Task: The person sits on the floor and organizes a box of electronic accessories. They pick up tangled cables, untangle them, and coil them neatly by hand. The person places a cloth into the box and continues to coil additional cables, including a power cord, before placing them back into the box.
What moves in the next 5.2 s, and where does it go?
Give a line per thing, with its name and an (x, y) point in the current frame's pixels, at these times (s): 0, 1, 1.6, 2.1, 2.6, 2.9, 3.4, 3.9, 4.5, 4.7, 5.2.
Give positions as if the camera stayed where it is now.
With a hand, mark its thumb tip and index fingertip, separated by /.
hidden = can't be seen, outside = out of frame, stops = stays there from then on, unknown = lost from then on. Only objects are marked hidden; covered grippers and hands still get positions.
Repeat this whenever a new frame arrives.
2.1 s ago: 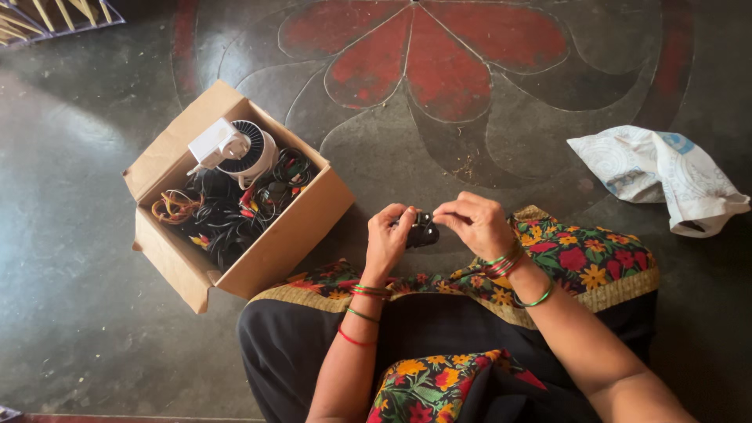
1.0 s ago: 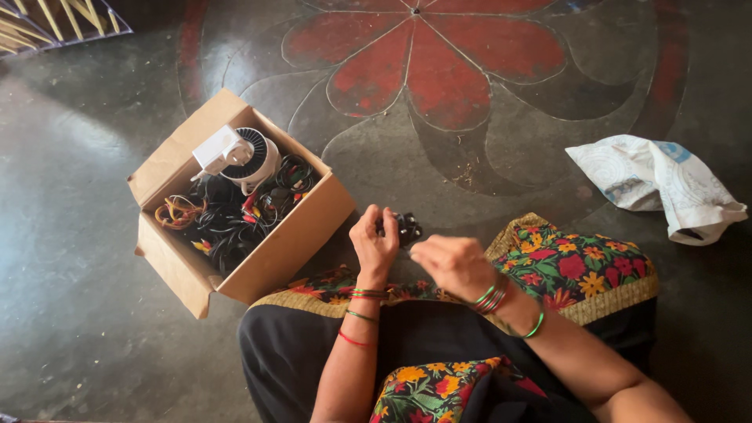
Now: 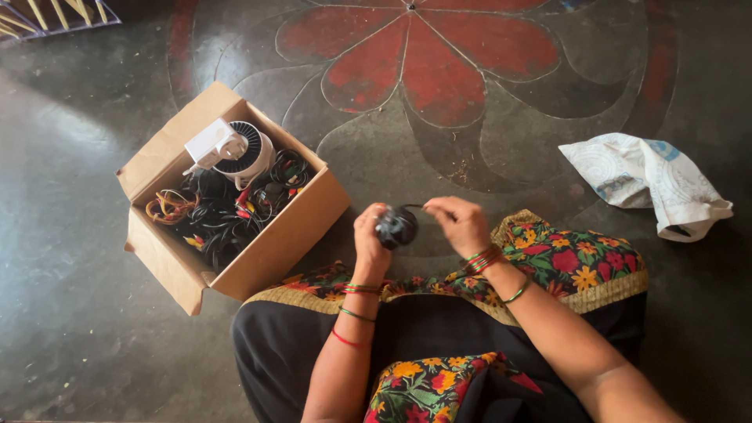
black coiled cable: (396, 227) (416, 236) (410, 221) (403, 221) (412, 226) (414, 228) (418, 230) (405, 216) (196, 227) (189, 241) (189, 241)
left hand: (381, 210)/(385, 212) (407, 204)/(409, 224) (392, 204)/(415, 217) (387, 203)/(413, 216) (399, 208)/(417, 222) (403, 207)/(422, 224) (407, 207)/(429, 213) (398, 206)/(405, 196) (217, 221)/(166, 224) (227, 225)/(198, 224) (276, 172)/(258, 163)
right hand: (429, 209)/(427, 203) (429, 222)/(433, 214) (438, 209)/(431, 202) (431, 228)/(424, 215) (428, 235)/(432, 212) (428, 232)/(436, 219) (429, 217)/(440, 213) (435, 213)/(431, 199) (423, 218)/(419, 217) stops

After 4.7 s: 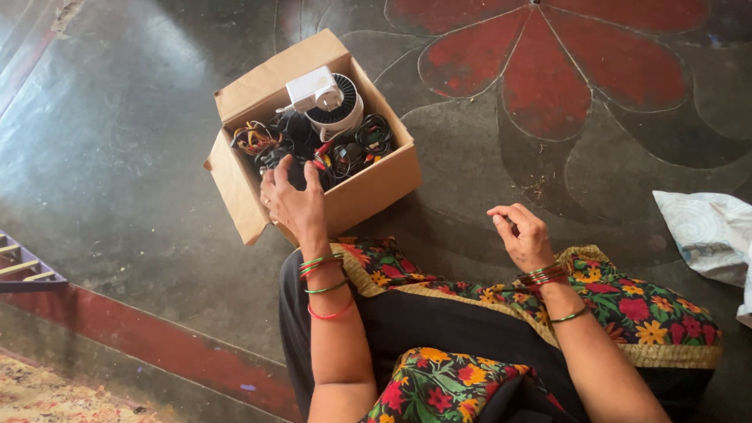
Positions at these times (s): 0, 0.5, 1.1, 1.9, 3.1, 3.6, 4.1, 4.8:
RCA cable with red, white and yellow plugs: (374, 135) (374, 135) (394, 146) (465, 207) (463, 206) (475, 208) (477, 206) (492, 215)
left hand: (310, 165)/(285, 156) (365, 130)/(351, 116) (383, 147)/(378, 139) (462, 209)/(457, 204) (456, 206)/(462, 202) (466, 204)/(471, 205) (463, 199)/(474, 202) (485, 205)/(489, 198)
right hand: (496, 215)/(492, 213) (496, 213)/(493, 211) (494, 211)/(491, 209) (490, 204)/(487, 198) (486, 214)/(490, 208) (536, 187)/(522, 191) (501, 221)/(496, 206) (568, 187)/(558, 187)

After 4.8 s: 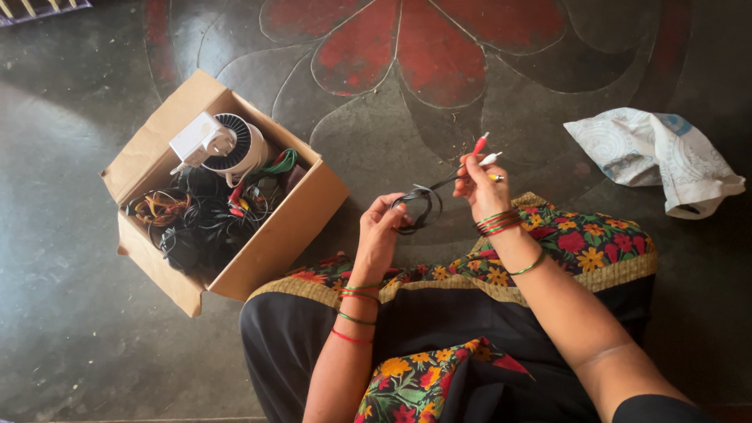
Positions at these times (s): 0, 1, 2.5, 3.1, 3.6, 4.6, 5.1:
RCA cable with red, white and yellow plugs: (418, 207) (472, 181) (414, 210) (419, 193) (404, 186) (401, 211) (418, 211)
left hand: (399, 206)/(402, 197) (371, 200)/(378, 199) (400, 215)/(407, 203) (393, 208)/(406, 215) (364, 198)/(377, 188) (391, 210)/(390, 186) (410, 219)/(415, 214)
right hand: (472, 159)/(464, 162) (601, 124)/(612, 121) (424, 223)/(420, 220) (439, 183)/(441, 180) (430, 195)/(431, 187) (413, 223)/(414, 215) (421, 213)/(424, 203)

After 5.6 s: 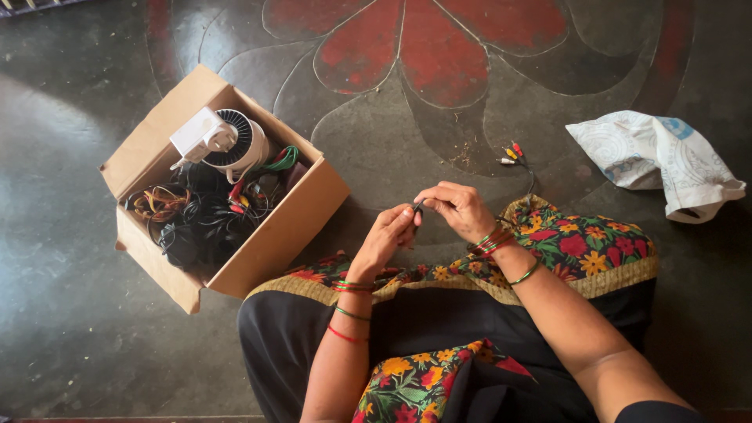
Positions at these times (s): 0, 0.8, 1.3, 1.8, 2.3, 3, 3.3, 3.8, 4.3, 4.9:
RCA cable with red, white and yellow plugs: (417, 209) (373, 194) (376, 200) (413, 218) (404, 215) (374, 199) (393, 201) (415, 225) (411, 213) (416, 211)
left hand: (409, 207)/(419, 224) (344, 190)/(355, 186) (362, 188)/(372, 192) (408, 205)/(409, 223) (385, 197)/(387, 216) (356, 192)/(369, 191) (392, 196)/(397, 199) (414, 210)/(412, 228) (393, 201)/(401, 217) (413, 203)/(410, 200)
right hand: (424, 202)/(420, 197) (414, 219)/(411, 213) (409, 236)/(411, 228) (418, 218)/(423, 207) (418, 207)/(419, 199) (414, 224)/(412, 213) (416, 225)/(415, 216) (424, 209)/(424, 203) (415, 221)/(408, 199) (421, 204)/(424, 197)

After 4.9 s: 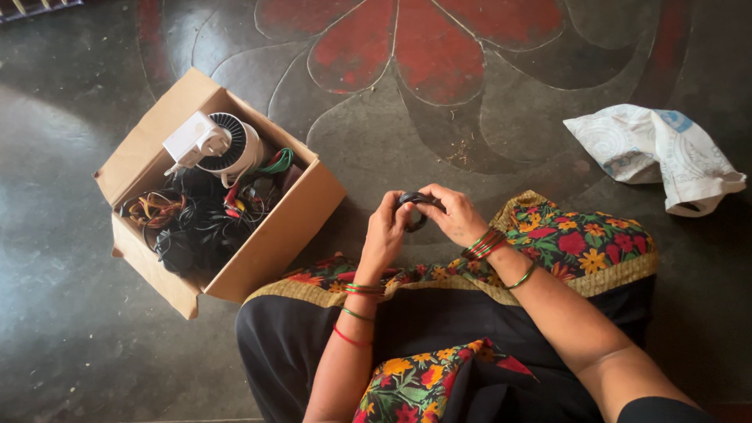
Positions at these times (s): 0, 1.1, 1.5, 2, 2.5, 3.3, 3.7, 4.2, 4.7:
RCA cable with red, white and yellow plugs: (412, 210) (380, 206) (390, 206) (396, 208) (398, 208) (403, 203) (409, 203) (393, 203) (400, 205)
left hand: (409, 203)/(406, 200) (362, 192)/(375, 203) (372, 194)/(384, 206) (379, 195)/(391, 208) (384, 196)/(395, 210) (390, 194)/(393, 204) (395, 193)/(402, 206) (382, 193)/(387, 204) (390, 193)/(393, 207)
right hand: (417, 204)/(420, 197) (421, 208)/(416, 203) (429, 193)/(426, 192) (425, 202)/(424, 197) (419, 205)/(411, 202) (419, 213)/(422, 184) (429, 212)/(425, 183) (408, 219)/(408, 199) (416, 210)/(415, 203)

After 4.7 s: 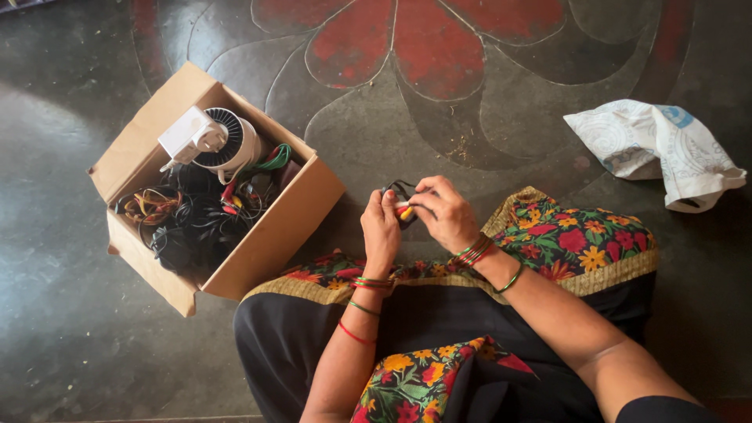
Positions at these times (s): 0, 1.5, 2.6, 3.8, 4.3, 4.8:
left hand: (389, 190)/(392, 204) (372, 190)/(388, 199) (391, 192)/(405, 198) (375, 193)/(390, 202) (374, 192)/(385, 204) (384, 194)/(391, 203)
right hand: (415, 208)/(414, 200) (433, 186)/(422, 197) (415, 203)/(410, 186) (410, 209)/(418, 164) (406, 219)/(406, 204) (408, 218)/(404, 209)

